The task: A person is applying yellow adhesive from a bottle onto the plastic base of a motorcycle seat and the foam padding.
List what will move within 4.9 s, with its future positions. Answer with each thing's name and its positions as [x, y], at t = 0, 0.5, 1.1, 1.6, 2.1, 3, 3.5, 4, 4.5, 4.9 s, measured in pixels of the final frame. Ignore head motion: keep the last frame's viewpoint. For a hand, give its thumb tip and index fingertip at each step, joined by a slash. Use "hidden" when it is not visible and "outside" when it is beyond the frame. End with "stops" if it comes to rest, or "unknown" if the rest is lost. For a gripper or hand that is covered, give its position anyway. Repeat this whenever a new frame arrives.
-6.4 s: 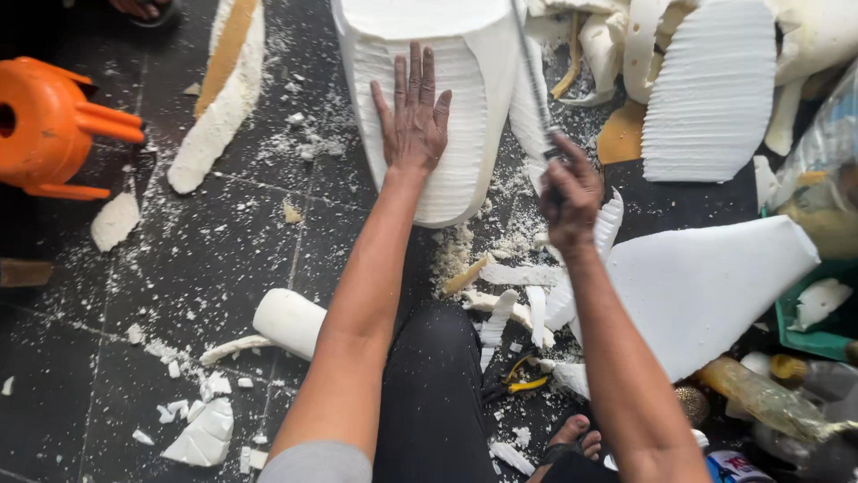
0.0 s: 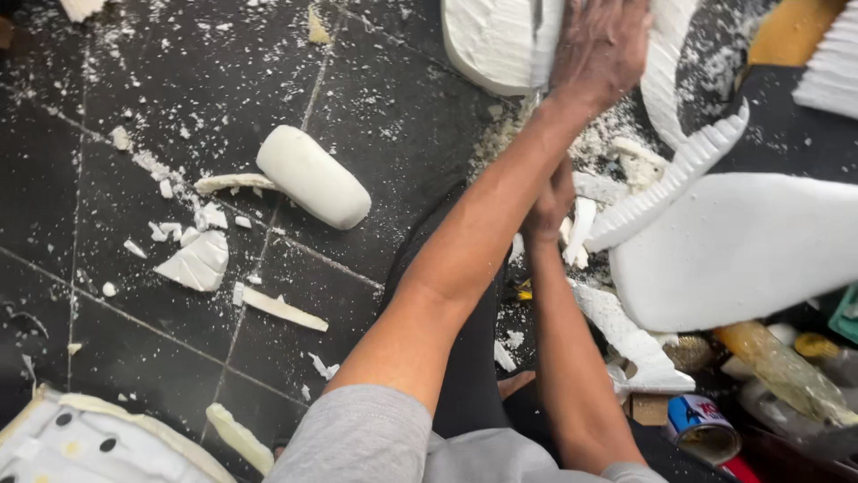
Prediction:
long knife with black handle: [539, 87] [479, 152] outside outside outside outside outside outside outside outside
smooth oblong foam slice: hidden outside [772, 225] stops
right hand: [562, 167]/[558, 141] [561, 194]/[656, 151] outside outside outside [516, 23]/outside [515, 17]/outside [518, 8]/outside [520, 8]/outside [533, 54]/[528, 25]

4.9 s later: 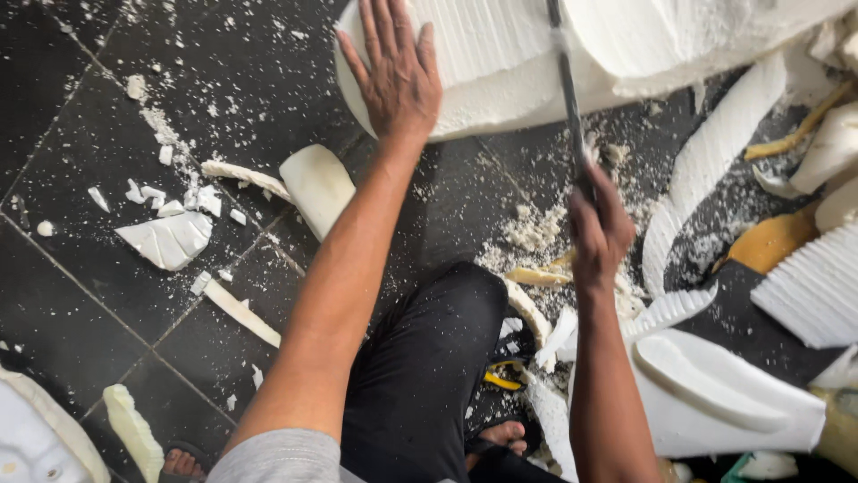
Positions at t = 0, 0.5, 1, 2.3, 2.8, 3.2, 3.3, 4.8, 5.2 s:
carved white foam motorcycle seat: [583, 47] [584, 65] [590, 62] [586, 60] [595, 47] [593, 48] [592, 62] [576, 37] [583, 41]
long knife with black handle: [570, 101] [576, 92] [561, 93] [527, 96] [508, 119] [495, 125] [479, 91] [423, 94] [406, 187]
left hand: [437, 39]/outside [456, 44]/[423, 4] [457, 39]/[428, 0] [421, 45]/[397, 3] [423, 46]/[395, 1] [425, 49]/[397, 6] [424, 49]/[401, 12] [552, 67]/[517, 5] [500, 86]/[556, 11]
right hand: [584, 188]/[587, 161] [584, 170]/[588, 144] [566, 167]/[571, 137] [537, 181]/[540, 151] [518, 228]/[524, 202] [505, 229]/[510, 203] [498, 187]/[502, 159] [466, 204]/[465, 192] [490, 274]/[482, 251]

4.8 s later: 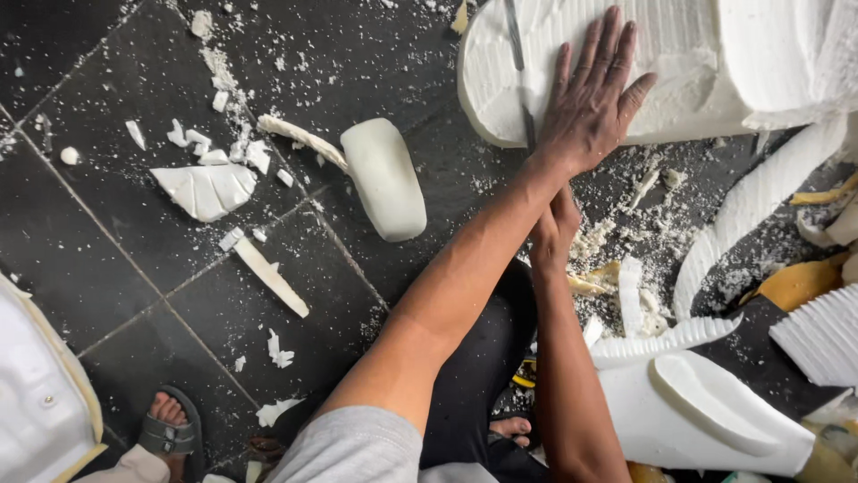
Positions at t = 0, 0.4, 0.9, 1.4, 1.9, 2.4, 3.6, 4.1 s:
carved white foam motorcycle seat: [690, 60] [709, 67] [751, 36] [751, 36] [727, 34] [706, 68] [704, 58] [707, 45]
long knife with black handle: [523, 87] [478, 177] [516, 285] [635, 305] [563, 72] [544, 55] [521, 75] [514, 116]
ragged ribbed foam strip: [617, 101] [619, 101] [630, 103] [619, 200] [622, 258] stops
left hand: [659, 86]/[642, 18] [604, 94]/[702, 33] [637, 145]/[640, 74] [565, 229]/[599, 201] [469, 39]/outside [468, 41]/[477, 4] [465, 32]/outside [464, 35]/outside
right hand: [543, 204]/[540, 192] [550, 276]/[542, 252] [584, 330]/[560, 310] [740, 365]/[702, 330] [572, 179]/[580, 148] [553, 152]/[558, 126] [535, 184]/[540, 158] [525, 221]/[531, 194]

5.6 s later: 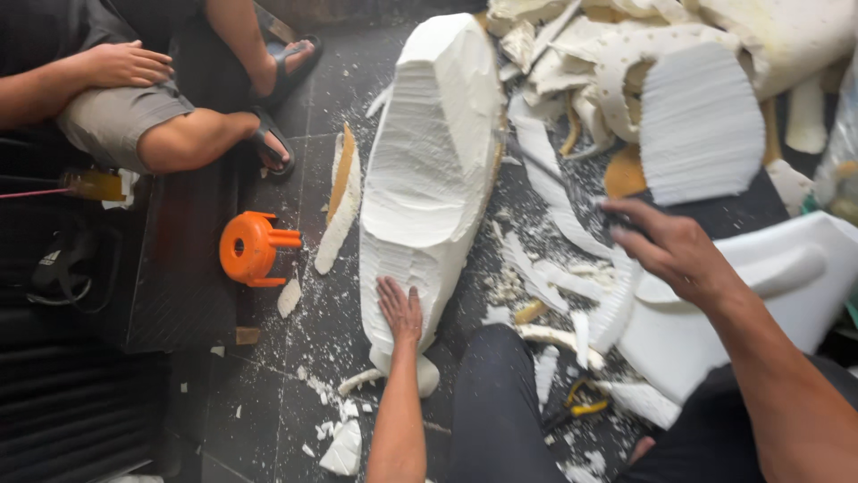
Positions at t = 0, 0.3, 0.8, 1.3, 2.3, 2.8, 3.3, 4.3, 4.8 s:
carved white foam motorcycle seat: [429, 181] [430, 219] [432, 229] [435, 236] [397, 244] [404, 234] [450, 216] [469, 238] [469, 238]
long knife with black handle: [570, 188] [610, 179] [611, 263] [583, 262] [565, 278] [595, 214] [629, 206] [486, 258] [484, 258]
left hand: [416, 287]/[384, 275] [413, 359]/[383, 353] [406, 374]/[423, 378] [455, 354]/[458, 351] [475, 349]/[480, 326] [483, 351]/[464, 335] [522, 296]/[494, 298] [461, 228]/[462, 233] [457, 230]/[457, 236]
right hand: [619, 244]/[602, 218] [657, 240]/[631, 197] [630, 243]/[625, 212] [621, 265]/[614, 232] [594, 286]/[604, 250] [611, 267]/[607, 232] [644, 292]/[658, 274] [538, 317]/[539, 322] [536, 302]/[537, 310]

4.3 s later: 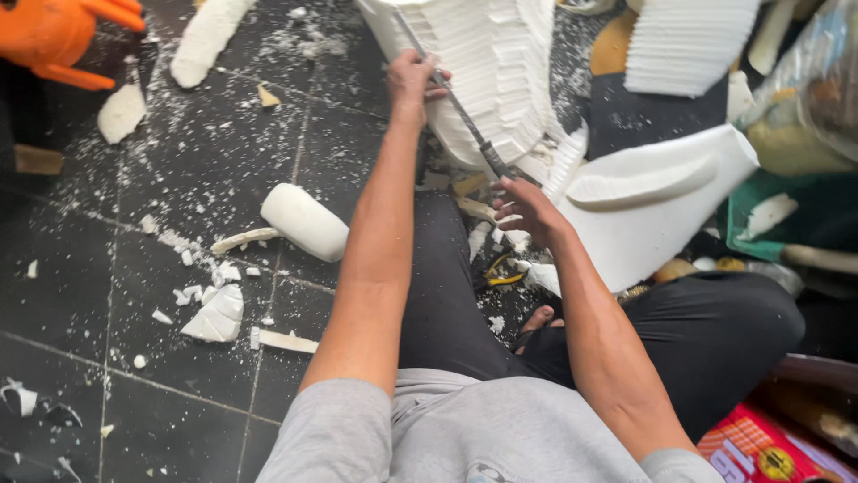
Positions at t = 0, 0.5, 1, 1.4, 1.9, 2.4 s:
long knife with black handle: [459, 107] [457, 106] [453, 97] [453, 98] [452, 98] [509, 70]
left hand: [440, 56]/[440, 64] [437, 56]/[437, 64] [438, 50]/[438, 61] [437, 53]/[436, 64] [436, 50]/[429, 64] [529, 9]/[522, 20]
right hand: [505, 187]/[495, 194] [505, 171]/[500, 180] [502, 169]/[501, 178] stops

